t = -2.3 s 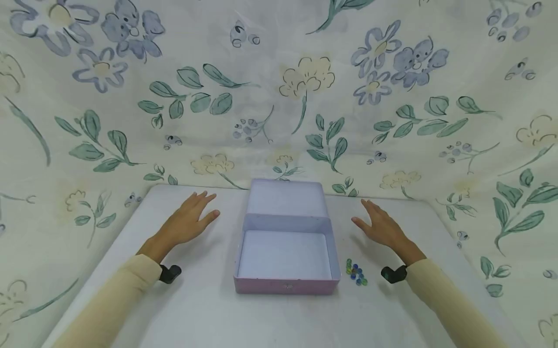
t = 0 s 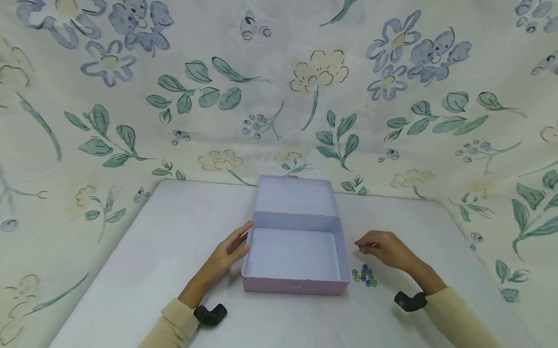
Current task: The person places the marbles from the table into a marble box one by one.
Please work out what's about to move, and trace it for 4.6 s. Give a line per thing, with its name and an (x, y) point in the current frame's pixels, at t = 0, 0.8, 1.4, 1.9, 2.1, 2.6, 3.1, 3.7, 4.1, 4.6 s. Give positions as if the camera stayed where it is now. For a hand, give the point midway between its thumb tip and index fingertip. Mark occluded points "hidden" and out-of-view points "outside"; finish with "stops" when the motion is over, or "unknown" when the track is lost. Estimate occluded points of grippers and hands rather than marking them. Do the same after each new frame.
green glass marble: (358, 247) (335, 231) (303, 229) (286, 238) (284, 235) (282, 244) stops
right hand: (344, 247) (319, 230) (288, 230) (271, 237) (270, 237) (268, 245) (265, 249) (265, 251) (266, 240) (301, 221)

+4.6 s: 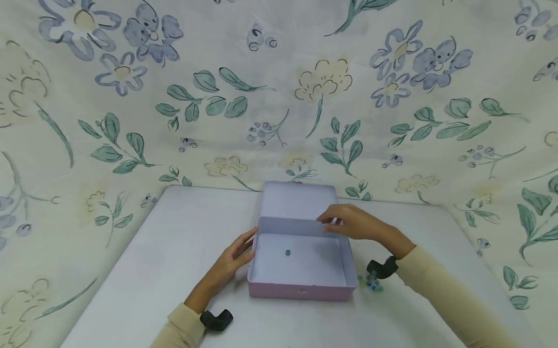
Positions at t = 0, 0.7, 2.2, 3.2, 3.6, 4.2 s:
dark blue glass marble: (370, 271) (370, 271) (368, 273) (366, 253) (364, 243) (334, 232)
right hand: (306, 226) (349, 248) (352, 270) (350, 253) (347, 244) (319, 233)

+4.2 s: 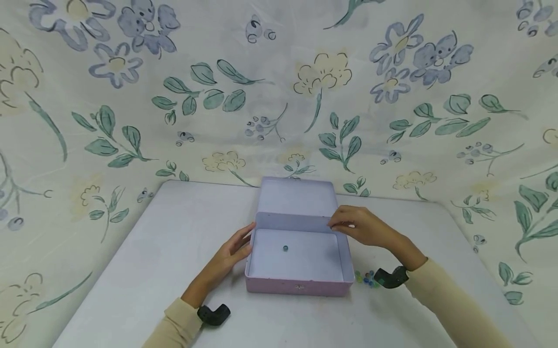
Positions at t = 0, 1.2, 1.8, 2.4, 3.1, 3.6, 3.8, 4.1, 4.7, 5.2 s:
dark blue glass marble: (332, 228) (292, 239) (292, 247) stops
right hand: (316, 229) (277, 239) (278, 246) (278, 248) (277, 236) (293, 230) (302, 232) (323, 235) (349, 246) (342, 264)

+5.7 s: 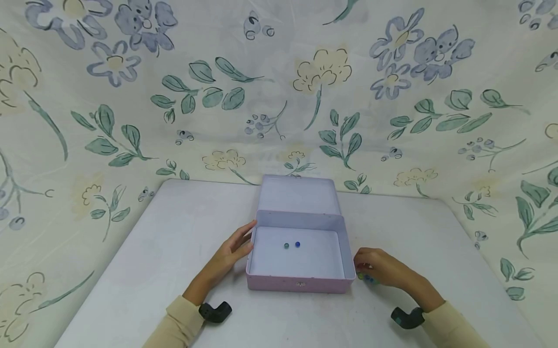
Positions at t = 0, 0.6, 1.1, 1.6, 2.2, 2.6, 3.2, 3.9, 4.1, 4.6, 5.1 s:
pale green glass marble: (358, 270) (358, 271) (359, 270) (360, 253) (344, 235) (331, 231) (312, 231) (297, 235) (295, 237) (292, 244) (292, 245)
right hand: (340, 269) (341, 270) (340, 267) (343, 253) (328, 236) (315, 232) (295, 231) (282, 236) (280, 237) (277, 243) (277, 244)

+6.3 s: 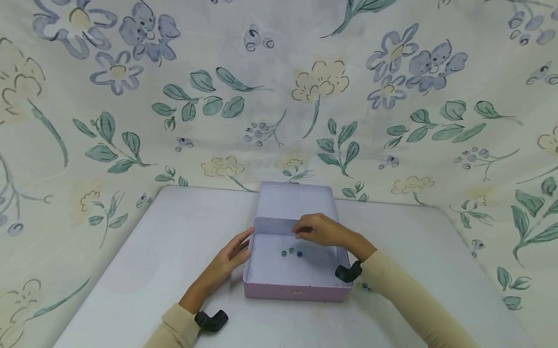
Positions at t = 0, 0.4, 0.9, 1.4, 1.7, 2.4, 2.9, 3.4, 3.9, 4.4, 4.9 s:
yellow-green glass marble: (360, 285) (360, 285) (360, 285) (360, 285) (360, 285) (360, 285) (359, 284) (359, 283) (360, 279) (361, 272) (360, 266)
right hand: (281, 235) (296, 235) (324, 237) (342, 253) (346, 266) (344, 280) (343, 283) (344, 284) (344, 279) (348, 273) (345, 266)

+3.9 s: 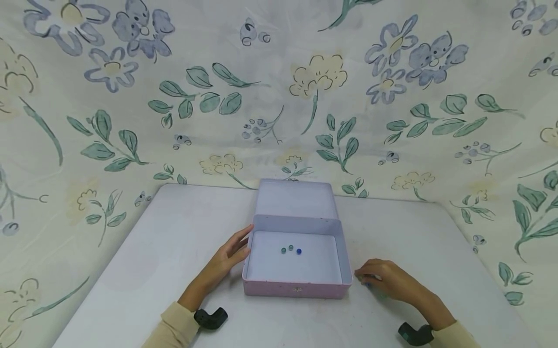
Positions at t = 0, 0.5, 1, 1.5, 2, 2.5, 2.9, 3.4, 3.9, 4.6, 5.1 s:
yellow-green glass marble: (359, 276) (361, 269) (360, 263) (350, 254) (336, 242) (312, 238) (298, 239) (292, 244) (292, 243) (291, 245) (291, 250)
right hand: (344, 276) (347, 270) (345, 263) (335, 253) (322, 244) (299, 240) (284, 240) (278, 245) (277, 244) (276, 246) (276, 250)

